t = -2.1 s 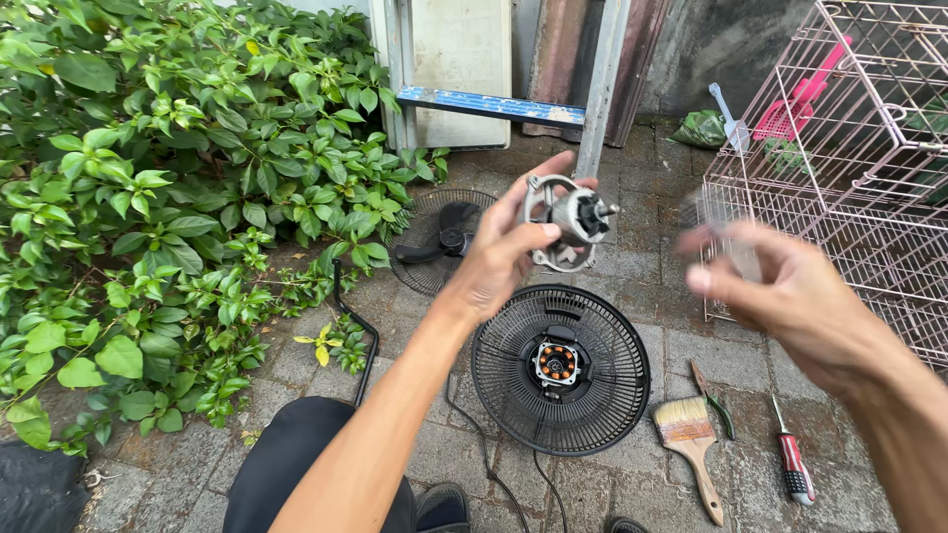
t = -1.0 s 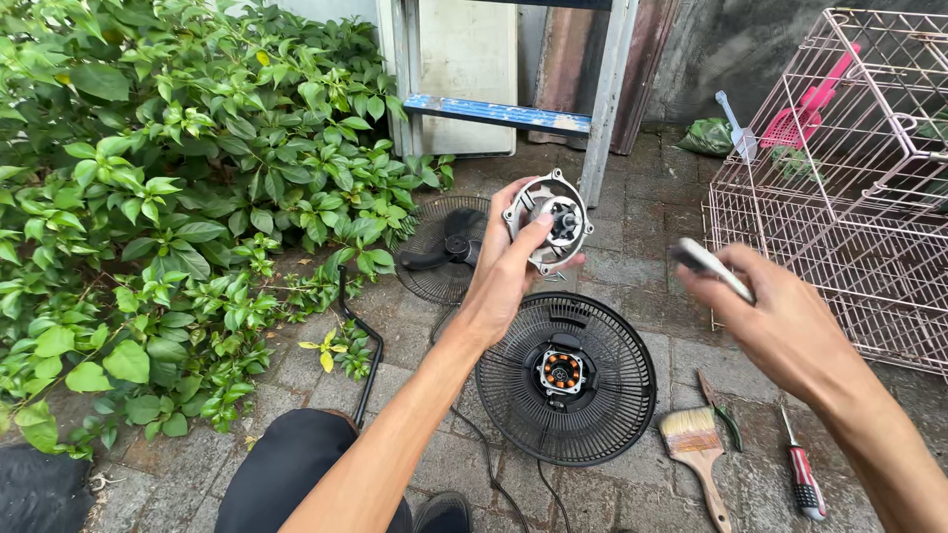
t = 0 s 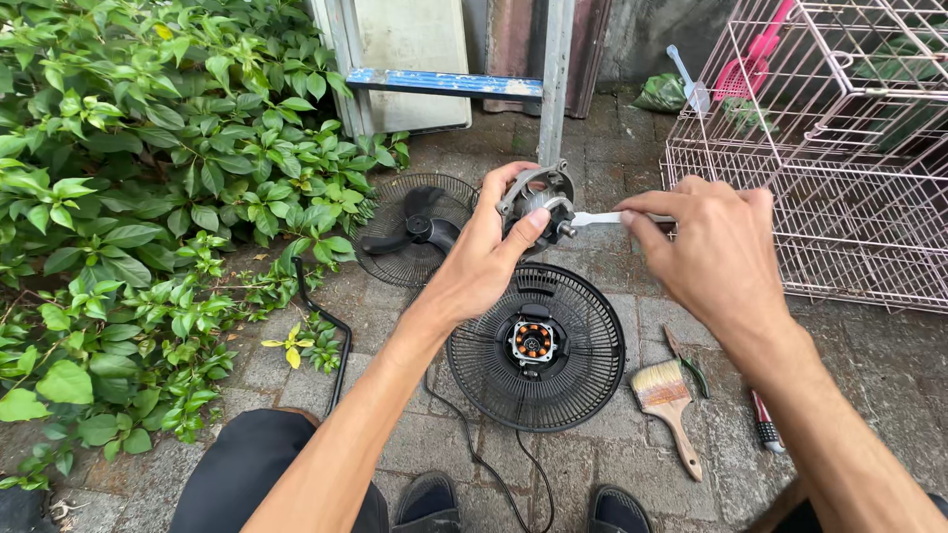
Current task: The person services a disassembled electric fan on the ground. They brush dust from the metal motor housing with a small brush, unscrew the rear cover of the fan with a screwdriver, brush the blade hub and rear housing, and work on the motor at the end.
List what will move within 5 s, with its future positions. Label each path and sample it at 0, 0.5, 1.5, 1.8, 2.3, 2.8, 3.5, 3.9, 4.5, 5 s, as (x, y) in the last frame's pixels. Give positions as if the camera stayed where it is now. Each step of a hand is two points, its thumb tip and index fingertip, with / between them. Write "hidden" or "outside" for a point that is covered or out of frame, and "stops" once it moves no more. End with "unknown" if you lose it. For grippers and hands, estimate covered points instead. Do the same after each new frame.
silver motor housing with rotor: (539, 209) (532, 210) (534, 224) (541, 232) (543, 254) (552, 270) (542, 295) (552, 293) (556, 312) (557, 261)
small white toothbrush: (625, 219) (605, 234) (609, 241) (600, 262) (609, 259) (613, 250) (583, 258) (587, 252) (591, 259) (621, 219)
left hand: (545, 214)/(535, 169) (537, 210)/(526, 168) (538, 223)/(525, 187) (546, 223)/(535, 191) (552, 239)/(543, 214) (560, 256)/(555, 234) (556, 276)/(552, 250) (560, 275)/(555, 242) (565, 289)/(557, 233) (548, 241)/(549, 209)
right hand: (622, 225)/(626, 216) (607, 233)/(611, 223) (611, 240)/(617, 233) (614, 252)/(618, 247) (618, 254)/(626, 243) (625, 251)/(634, 240) (607, 260)/(613, 246) (619, 252)/(620, 236) (615, 251)/(609, 242) (656, 223)/(663, 210)

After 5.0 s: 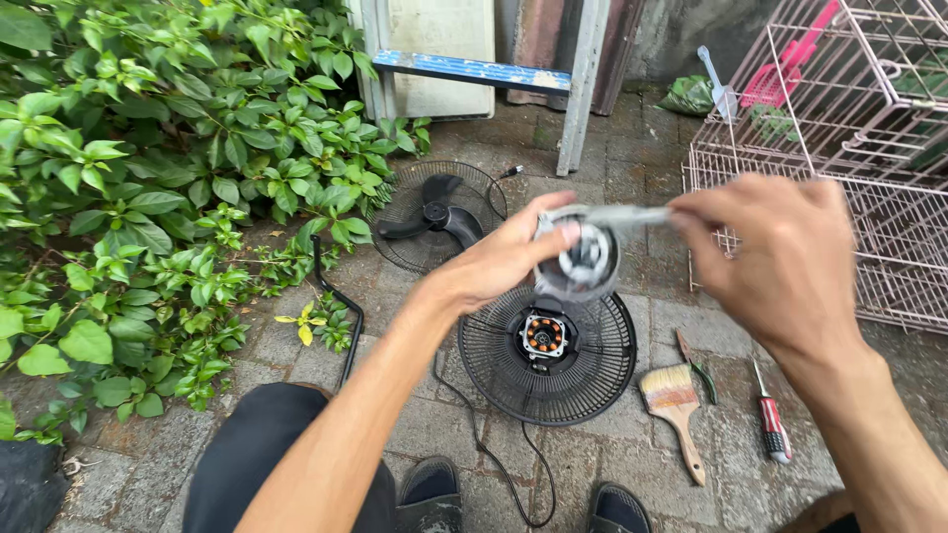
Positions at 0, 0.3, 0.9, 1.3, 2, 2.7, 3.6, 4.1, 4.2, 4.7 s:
silver motor housing with rotor: (578, 255) (530, 196) (565, 215) (568, 211) (549, 196) (576, 207) (564, 192) (578, 210) (573, 199) (584, 201)
small white toothbrush: (649, 216) (630, 230) (615, 262) (586, 258) (565, 251) (604, 255) (589, 238) (601, 254) (600, 247) (613, 246)
left hand: (572, 234)/(572, 202) (506, 179)/(522, 175) (533, 193)/(556, 174) (529, 191)/(552, 182) (508, 187)/(527, 174) (541, 190)/(558, 175) (521, 170)/(539, 161) (544, 182)/(560, 174) (537, 177)/(555, 169) (548, 176)/(566, 167)
right hand: (685, 222)/(693, 209) (656, 248)/(656, 242) (631, 271)/(635, 266) (596, 264)/(607, 256) (581, 267)/(595, 266) (619, 262)/(627, 257) (606, 244)/(622, 244) (617, 265)/(626, 261) (609, 256)/(619, 244) (622, 252)/(631, 247)

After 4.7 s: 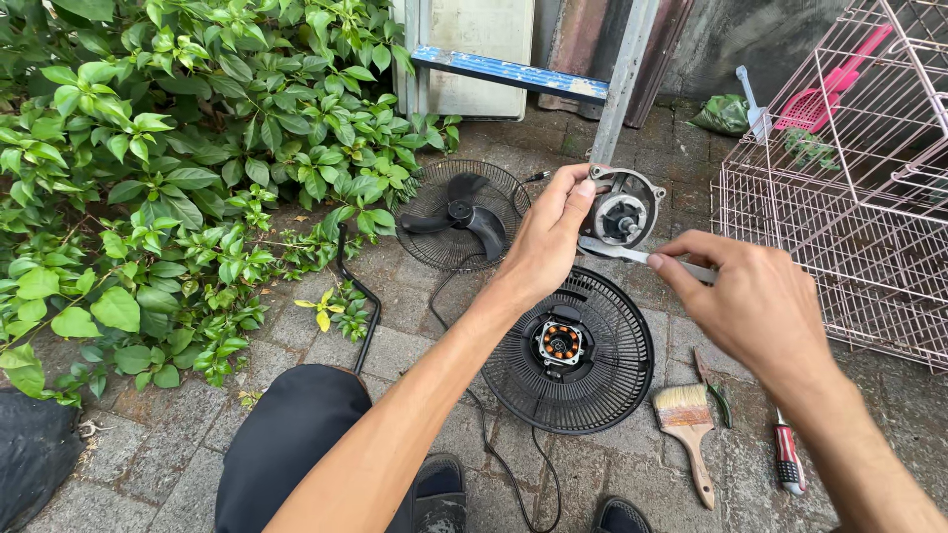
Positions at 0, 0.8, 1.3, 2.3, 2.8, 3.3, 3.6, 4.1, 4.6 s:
silver motor housing with rotor: (619, 210) (608, 206) (606, 217) (591, 216) (600, 242) (607, 259) (613, 247) stops
small white toothbrush: (644, 258) (649, 260) (636, 269) (642, 266) (666, 257) (674, 230) (724, 206) (706, 218) (689, 224)
left hand: (586, 182)/(604, 175) (579, 182)/(595, 170) (586, 195)/(594, 182) (567, 191)/(570, 184) (587, 209)/(586, 200) (603, 219)/(606, 217) (609, 218)/(606, 199) (611, 226)/(608, 209) (611, 231)/(608, 210)
right hand: (654, 264)/(662, 260) (671, 264)/(673, 262) (651, 268)/(661, 268) (656, 268)/(667, 276) (678, 259)/(694, 257) (690, 233)/(706, 231) (733, 216)/(737, 213) (720, 227)/(724, 222) (704, 228)/(708, 222)

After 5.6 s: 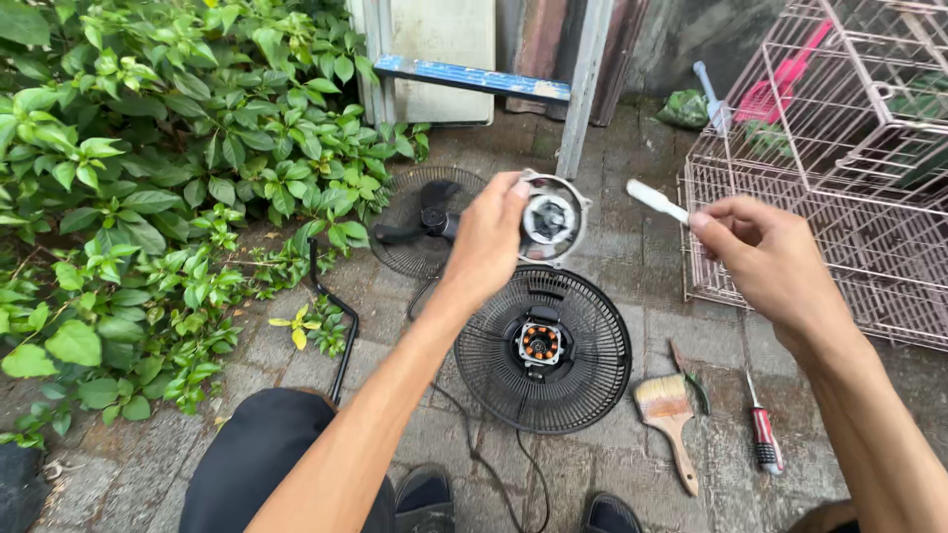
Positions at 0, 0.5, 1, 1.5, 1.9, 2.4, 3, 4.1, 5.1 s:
silver motor housing with rotor: (550, 219) (555, 213) (558, 213) (567, 220) (564, 215) (548, 237) (582, 246) (563, 245) (543, 228)
small white toothbrush: (677, 212) (623, 256) (611, 256) (608, 260) (638, 245) (653, 210) (629, 220) (661, 210) (662, 222)
left hand: (520, 183)/(528, 177) (518, 181)/(538, 173) (523, 187)/(538, 180) (533, 188)/(551, 182) (531, 184)/(546, 175) (524, 231)/(561, 225) (568, 217)/(574, 262) (533, 201)/(597, 237) (508, 184)/(578, 213)
right hand: (691, 228)/(688, 232) (643, 259)/(641, 260) (625, 264)/(630, 257) (617, 264)/(622, 263) (659, 247)/(663, 246) (629, 258)/(634, 217) (589, 265)/(605, 224) (670, 218)/(669, 221) (670, 230)/(668, 231)

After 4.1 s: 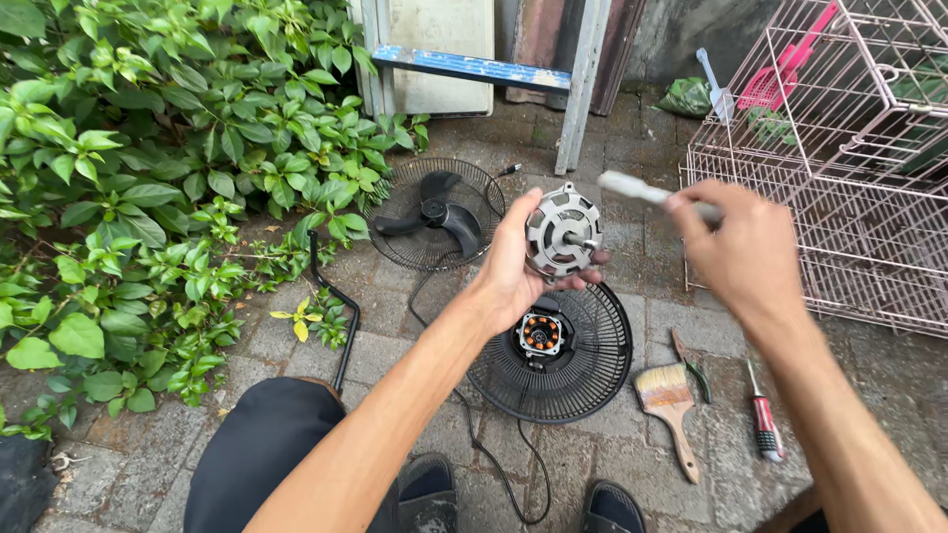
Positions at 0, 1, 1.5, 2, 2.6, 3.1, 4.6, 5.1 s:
silver motor housing with rotor: (563, 234) (543, 217) (550, 219) (564, 229) (567, 235) (544, 200) (538, 184) (539, 192)
small white toothbrush: (662, 198) (663, 210) (641, 226) (681, 188) (673, 190) (632, 231) (597, 247) (594, 235)
left hand: (533, 190)/(598, 226) (508, 173)/(578, 202) (512, 175)/(578, 199) (532, 181)/(596, 212) (540, 185)/(598, 222) (503, 169)/(565, 176) (500, 160)/(532, 165) (507, 167)/(532, 175)
right hand: (671, 206)/(670, 209) (670, 218)/(668, 219) (664, 224)/(669, 219) (689, 203)/(685, 205) (687, 203)/(688, 206) (647, 239)/(642, 246) (617, 248)/(625, 255) (613, 242)/(627, 242)

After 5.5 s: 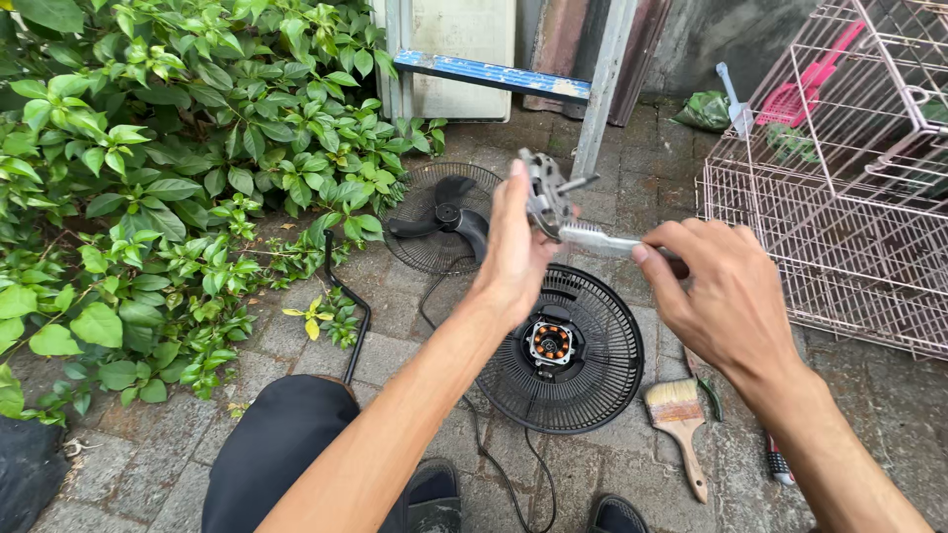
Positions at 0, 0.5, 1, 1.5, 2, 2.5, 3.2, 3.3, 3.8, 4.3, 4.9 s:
silver motor housing with rotor: (547, 194) (560, 203) (555, 211) (557, 210) (586, 236) (598, 252) (584, 241) (572, 235) (562, 236) (563, 231) (554, 223)
small white toothbrush: (622, 244) (621, 240) (619, 262) (604, 256) (682, 214) (689, 219) (681, 231) (697, 221) (689, 232) (649, 245) (624, 267)
left hand: (514, 169)/(543, 181) (528, 177)/(556, 186) (527, 184)/(551, 191) (531, 187)/(553, 197) (565, 198)/(571, 190) (579, 213)/(587, 201) (559, 198)/(592, 203) (547, 191)/(601, 214) (533, 193)/(598, 219) (528, 191)/(590, 212) (516, 189)/(583, 199)
right hand: (636, 254)/(648, 252) (635, 248)/(646, 247) (636, 266)/(655, 262) (625, 266)/(642, 259) (704, 226)/(698, 233) (701, 226)/(698, 228) (698, 237)/(694, 248) (717, 232)/(711, 247) (706, 241)/(703, 245) (668, 253)/(668, 264) (645, 276)/(646, 289)

